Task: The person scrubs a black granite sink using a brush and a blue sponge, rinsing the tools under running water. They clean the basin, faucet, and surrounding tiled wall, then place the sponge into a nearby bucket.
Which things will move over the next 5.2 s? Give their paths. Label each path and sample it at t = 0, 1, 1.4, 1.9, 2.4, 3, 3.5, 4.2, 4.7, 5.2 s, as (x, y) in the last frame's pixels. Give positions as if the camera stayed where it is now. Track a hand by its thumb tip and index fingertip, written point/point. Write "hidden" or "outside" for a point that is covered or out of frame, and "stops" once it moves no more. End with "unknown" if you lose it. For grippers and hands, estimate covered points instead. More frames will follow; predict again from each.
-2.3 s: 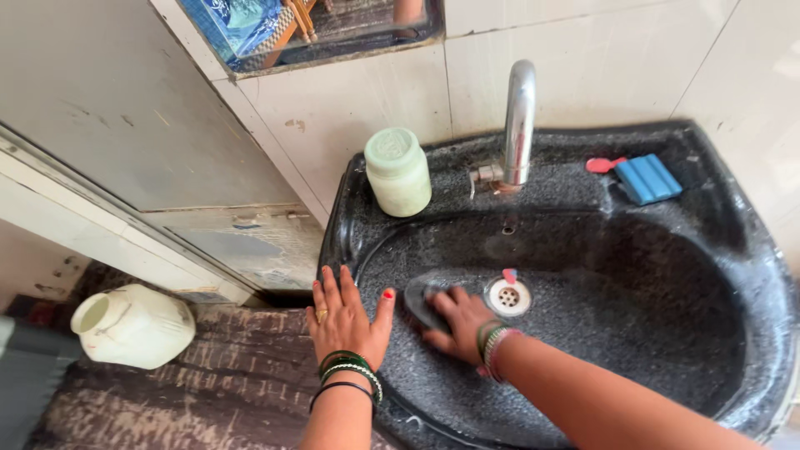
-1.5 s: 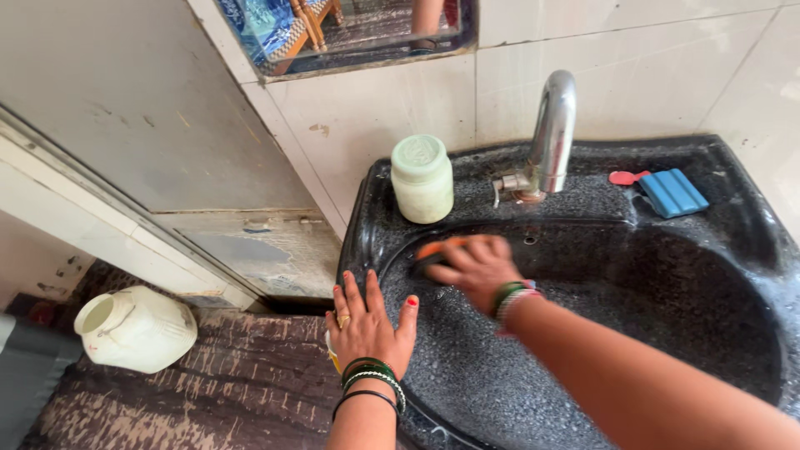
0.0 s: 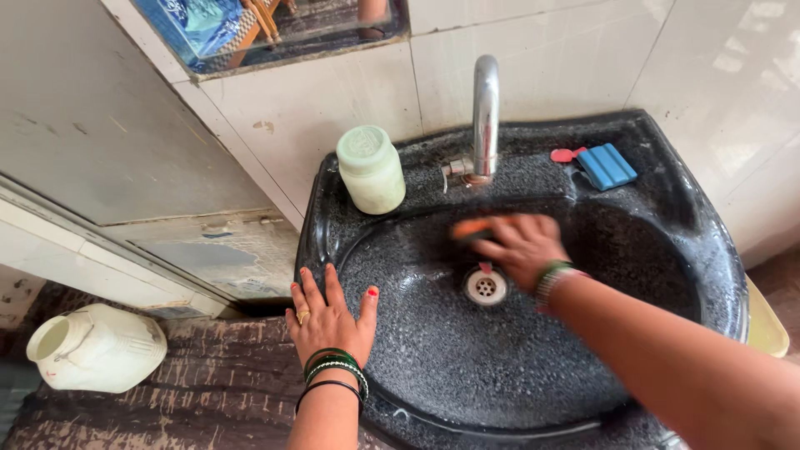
black scrub brush with orange bristles: (490, 235) (450, 239) (439, 238) (430, 236) (454, 251) (477, 257) (474, 246) (517, 244) (487, 244) (444, 233)
right hand: (512, 263)/(475, 244) (469, 262)/(437, 254) (454, 268)/(427, 261) (445, 260)/(422, 256) (460, 272)/(437, 264) (495, 287)/(459, 273) (496, 283)/(452, 267) (525, 265)/(489, 254) (508, 272)/(476, 260) (466, 256)/(440, 238)

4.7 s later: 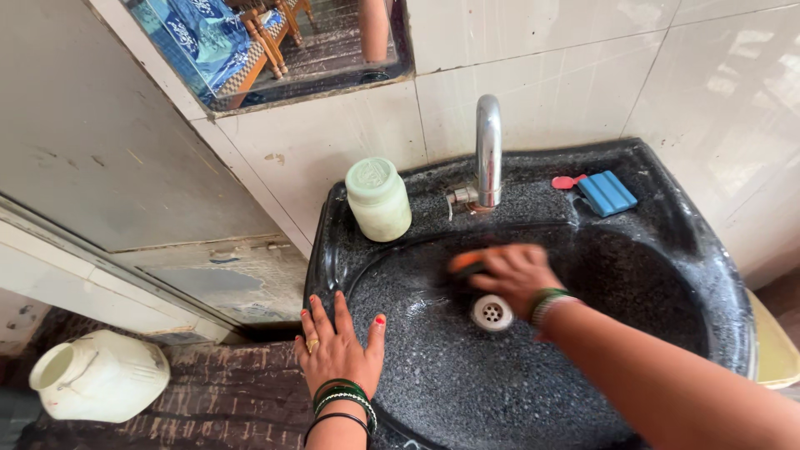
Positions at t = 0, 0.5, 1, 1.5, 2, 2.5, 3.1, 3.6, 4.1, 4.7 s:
black scrub brush with orange bristles: (488, 264) (445, 254) (497, 237) (476, 240) (535, 214) (532, 218) (516, 223) (545, 211) (513, 220) (548, 321)
left hand: (380, 318)/(333, 293) (379, 320)/(333, 296) (380, 320)/(333, 294) (378, 321)/(332, 297) (374, 324)/(327, 295) (374, 327)/(329, 300) (377, 329)/(330, 300) (376, 329)/(329, 300) (387, 322)/(328, 304) (552, 246)/(529, 231)
right hand: (509, 291)/(477, 279) (467, 276)/(441, 258) (480, 269)/(500, 219) (464, 273)/(483, 221) (501, 239)/(535, 201) (501, 248)/(538, 206) (505, 246)/(533, 205) (510, 246)/(541, 211) (506, 256)/(516, 205) (576, 349)/(531, 303)

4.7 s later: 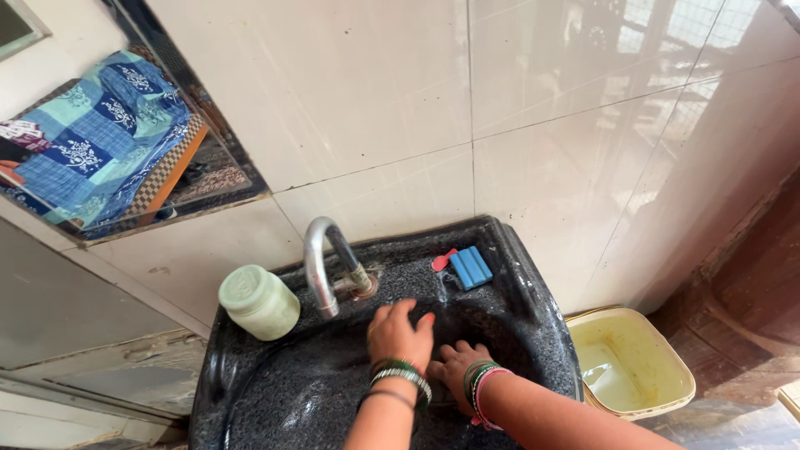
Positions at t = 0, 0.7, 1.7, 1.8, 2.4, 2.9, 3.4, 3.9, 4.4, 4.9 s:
black scrub brush with orange bristles: (440, 385) (412, 372) hidden hidden (461, 381) stops
blue ridged soap bar: (470, 267) (469, 258) (480, 231) (482, 230) (474, 227) (482, 231) (478, 231) (446, 238) (441, 230) (430, 216)
left hand: (430, 315)/(411, 302) (484, 267)/(446, 259) (493, 239)/(452, 230) (493, 238)/(454, 229) (489, 226)/(454, 232) (475, 247)/(479, 250) (483, 239)/(469, 245) (448, 234)/(453, 237) (433, 233)/(435, 231) (427, 217)/(423, 221)
right hand: (467, 409)/(429, 366) (453, 400)/(441, 367) (487, 346)/(484, 335) (493, 343)/(490, 334) (499, 227)/(499, 203) (489, 240)/(486, 216) (489, 239)/(487, 217) (463, 241)/(467, 220) (451, 233)/(451, 224) (439, 220)/(436, 214)

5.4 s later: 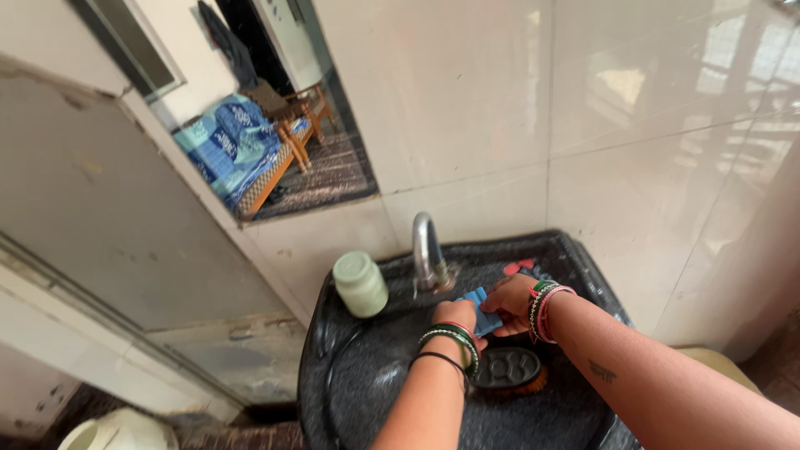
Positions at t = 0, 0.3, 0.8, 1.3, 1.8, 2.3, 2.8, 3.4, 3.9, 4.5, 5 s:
blue ridged soap bar: (479, 311) (461, 343) (462, 362) (528, 407) outside outside outside outside (525, 448) (520, 442) outside
left hand: (469, 303)/(474, 310) (443, 329)/(446, 336) (453, 356)/(446, 339) (483, 393)/(474, 386) outside outside (520, 444)/(497, 437) (506, 439)/(495, 435) (507, 435)/(501, 431) (498, 436)/(491, 431) outside/(508, 444)
right hand: (482, 305)/(480, 304) (464, 336)/(460, 335) (468, 356)/(464, 350) (536, 393)/(526, 389) outside/(659, 446) outside outside outside/(521, 449) (525, 449)/(533, 442) outside/(526, 429) outside

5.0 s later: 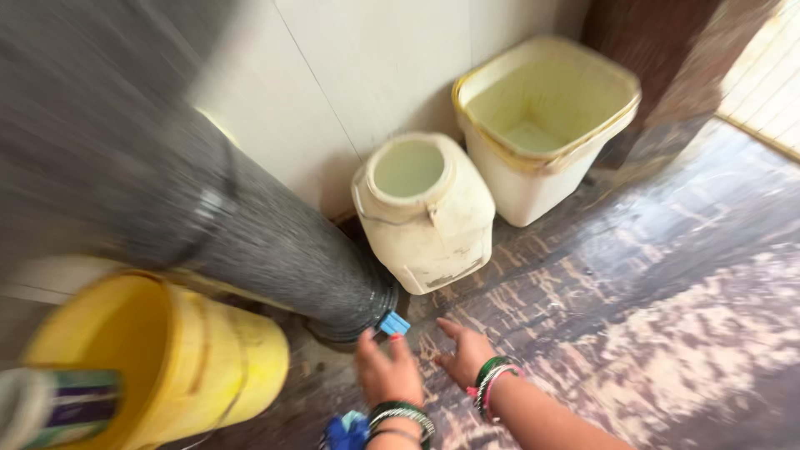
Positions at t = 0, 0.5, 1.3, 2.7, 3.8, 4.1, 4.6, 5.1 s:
left hand: (396, 334)/(366, 328) (347, 261)/(320, 245) outside outside outside unknown
right hand: (437, 362)/(441, 319) (401, 271)/(404, 223) outside outside outside outside unknown

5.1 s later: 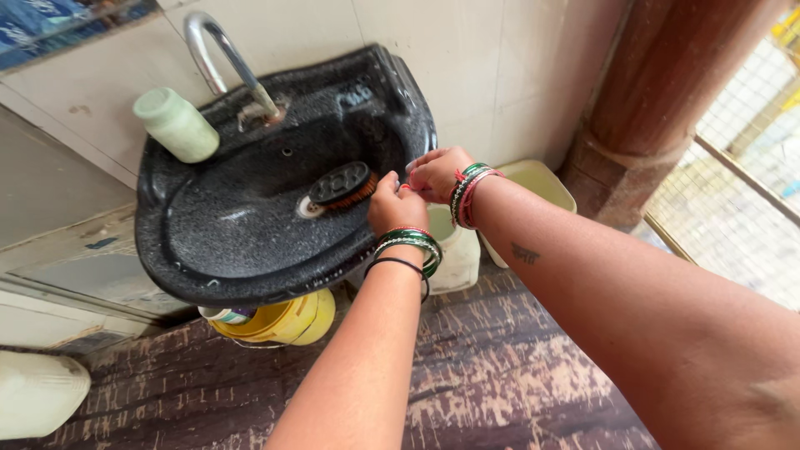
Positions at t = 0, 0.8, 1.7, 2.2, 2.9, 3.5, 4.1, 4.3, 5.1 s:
black scrub brush with orange bristles: (342, 186) (342, 186) (342, 186) (342, 186) (342, 186) (337, 217) (330, 192) (321, 133) (355, 78)
pink soap sliver: (409, 179) (428, 341) (392, 289) (366, 277) hidden hidden hidden hidden hidden
left hand: (402, 187)/(393, 173) (381, 351)/(373, 342) (360, 300)/(357, 294) (349, 294)/(347, 291) (373, 249)/(377, 254) (290, 147)/(254, 140) (244, 54)/(230, 36) (240, 43)/(233, 30) (237, 26)/(242, 29)
right hand: (412, 177)/(409, 168) (428, 329)/(428, 332) (395, 285)/(395, 281) (378, 289)/(384, 290) (417, 213)/(424, 216) (346, 236)/(333, 208) (329, 215)/(334, 194) (320, 146)/(314, 131) (340, 107)/(349, 75)

